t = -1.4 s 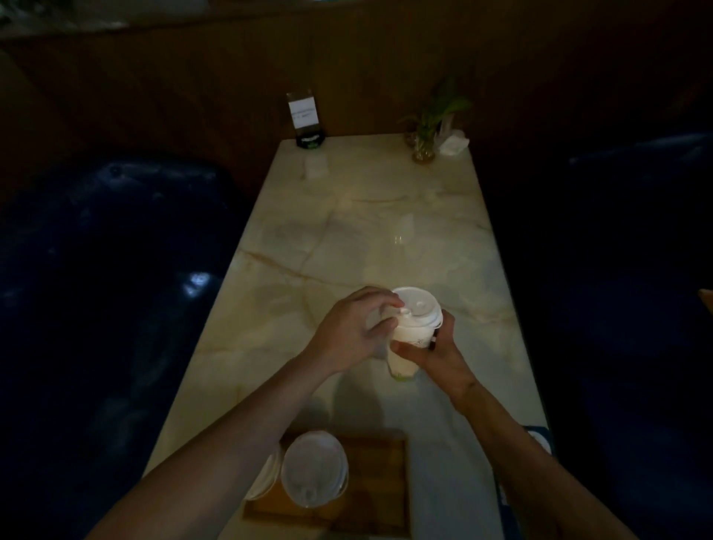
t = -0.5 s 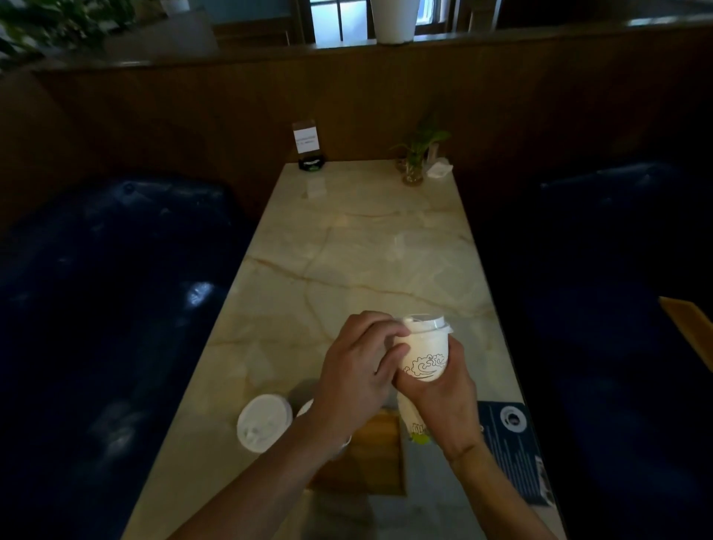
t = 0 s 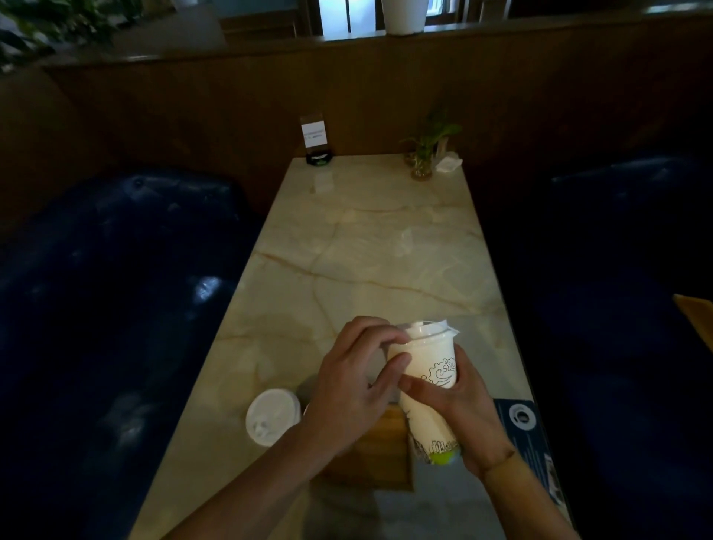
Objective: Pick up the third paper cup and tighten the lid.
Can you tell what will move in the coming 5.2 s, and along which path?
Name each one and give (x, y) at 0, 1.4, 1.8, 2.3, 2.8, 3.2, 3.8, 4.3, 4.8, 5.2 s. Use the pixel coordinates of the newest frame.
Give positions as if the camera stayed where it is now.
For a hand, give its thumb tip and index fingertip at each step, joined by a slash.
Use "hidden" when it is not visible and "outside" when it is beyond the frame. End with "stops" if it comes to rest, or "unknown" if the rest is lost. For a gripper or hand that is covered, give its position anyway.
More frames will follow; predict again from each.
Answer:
white paper cup with lid: (429, 387) (425, 367) (417, 324) (436, 360) (419, 346) (426, 334) (432, 363) (426, 334) (435, 354) (428, 349)
left hand: (403, 351)/(401, 338) (392, 323)/(391, 319) (404, 303)/(404, 298) (408, 334)/(403, 325) (395, 316)/(394, 311) (413, 308)/(409, 302) (395, 325)/(395, 317) (412, 318)/(416, 312) (415, 332)/(409, 322) (411, 318)/(407, 313)
right hand: (399, 386)/(419, 348) (406, 372)/(413, 328) (385, 327)/(418, 298) (418, 366)/(414, 334) (394, 349)/(411, 312) (395, 341)/(425, 299) (414, 360)/(417, 321) (393, 343)/(429, 303) (411, 366)/(422, 320) (405, 355)/(429, 303)

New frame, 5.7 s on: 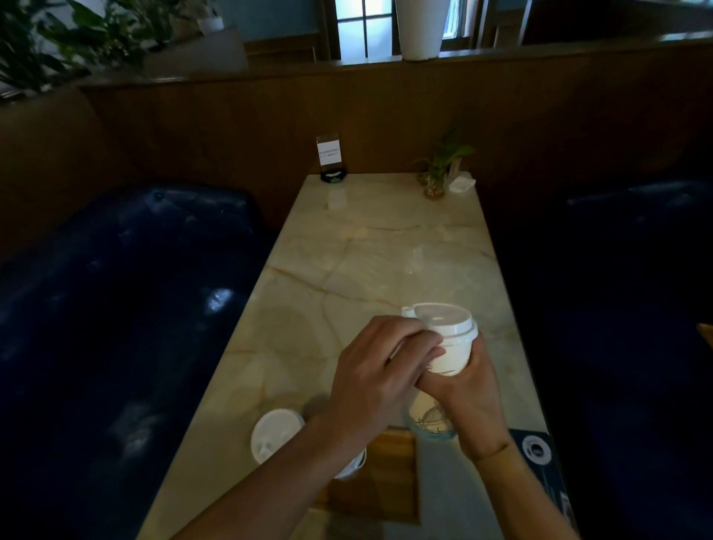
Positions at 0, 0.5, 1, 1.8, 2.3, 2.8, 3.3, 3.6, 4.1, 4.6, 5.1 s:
white paper cup with lid: (440, 365) (433, 390) (428, 359) (429, 386) (428, 377) (427, 396) (434, 413) (435, 416) (430, 432) (418, 436) (412, 442)
left hand: (433, 342)/(430, 332) (410, 345)/(416, 334) (414, 337)/(410, 331) (399, 348)/(402, 342) (420, 351)/(414, 343) (422, 375)/(420, 356) (427, 382)/(428, 375) (424, 388)/(424, 379) (424, 416)/(425, 402) (411, 443)/(422, 393) (406, 466)/(417, 405)
right hand: (399, 372)/(437, 325) (407, 396)/(409, 346) (394, 365)/(418, 322) (409, 383)/(422, 333) (400, 384)/(417, 335) (401, 408)/(426, 353) (400, 420)/(435, 365) (401, 428)/(430, 374) (400, 447)/(419, 393) (416, 469)/(418, 402) (400, 475)/(412, 421)

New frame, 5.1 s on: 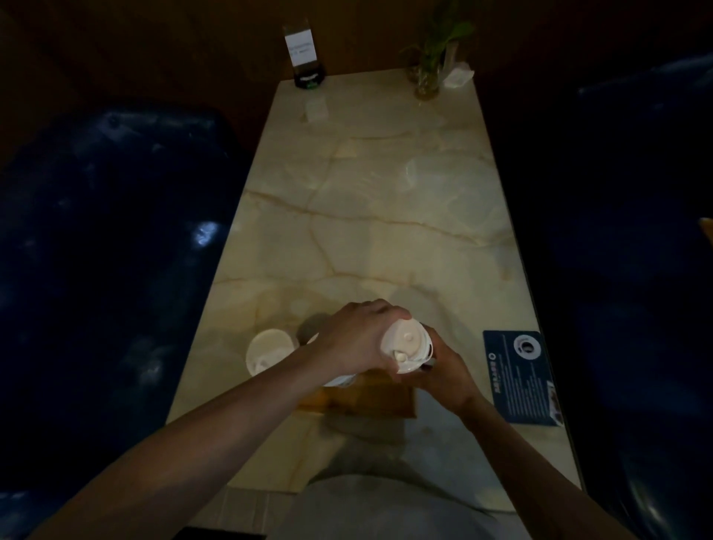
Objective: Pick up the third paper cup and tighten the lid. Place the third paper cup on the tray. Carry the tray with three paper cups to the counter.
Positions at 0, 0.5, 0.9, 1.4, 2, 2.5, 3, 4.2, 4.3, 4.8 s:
white paper cup with lid: (407, 350) (397, 363) (395, 366) (391, 365) (394, 361) (394, 361) (395, 360) (361, 346) (353, 345) (325, 362)
white paper cup with lid: (334, 367) (334, 367) (334, 367) (334, 367) (334, 367) (334, 367) (224, 379) (86, 439) (58, 459) outside
white paper cup with lid: (272, 353) (272, 353) (272, 353) (272, 353) (272, 353) (272, 353) (272, 359) (215, 358) (203, 362) (160, 425)
wooden tray: (348, 393) (348, 393) (348, 393) (348, 393) (348, 393) (348, 393) (341, 394) (305, 389) (299, 393) (280, 428)
left hand: (399, 370)/(409, 314) (386, 380)/(397, 327) (386, 381)/(397, 332) (386, 390)/(390, 333) (256, 451)/(257, 440) (267, 410)/(261, 383) (280, 395)/(274, 394) (218, 391)/(227, 392) (211, 398)/(222, 395) (184, 477)/(196, 461)
right hand: (395, 379)/(405, 330) (382, 383)/(396, 341) (377, 387)/(397, 343) (369, 387)/(392, 343) (423, 443)/(433, 412) (392, 412)/(421, 379) (414, 386)/(417, 393) (383, 384)/(388, 367) (379, 384)/(384, 364) (363, 390)/(361, 366)

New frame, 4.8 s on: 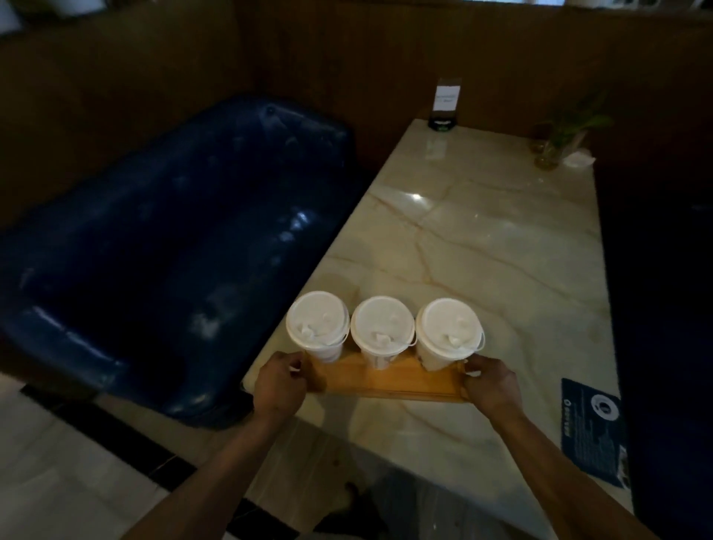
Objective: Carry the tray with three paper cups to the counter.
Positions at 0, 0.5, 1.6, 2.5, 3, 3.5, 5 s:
white paper cup with lid: (447, 333) (387, 349) outside hidden hidden hidden hidden
white paper cup with lid: (382, 332) (323, 382) outside hidden hidden hidden hidden
white paper cup with lid: (320, 326) (250, 397) outside hidden hidden hidden hidden
wooden tray: (383, 376) (340, 411) outside hidden hidden hidden hidden
left hand: (297, 383)/(309, 375) (253, 467)/(258, 460) outside unknown
right hand: (462, 372)/(460, 355) (411, 379)/(402, 363) outside unknown

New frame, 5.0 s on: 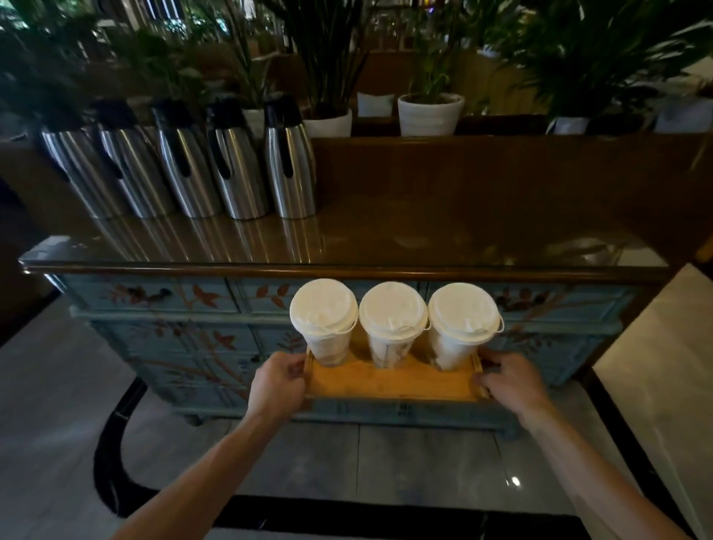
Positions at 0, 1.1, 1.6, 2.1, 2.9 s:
white paper cup with lid: (460, 325) (434, 194) (424, 189) (425, 181) (426, 180)
white paper cup with lid: (392, 324) (389, 196) (385, 192) (388, 185) (389, 183)
white paper cup with lid: (325, 321) (344, 194) (345, 190) (350, 184) (351, 182)
wooden tray: (392, 374) (389, 229) (384, 221) (388, 213) (390, 211)
left hand: (302, 373)/(322, 361) (324, 232)/(339, 223) (325, 218)/(334, 213) (332, 212)/(342, 209) (335, 210)/(343, 205)
right hand: (474, 379)/(462, 358) (445, 233)/(443, 232) (436, 221)/(433, 224) (436, 210)/(434, 214) (437, 208)/(433, 210)

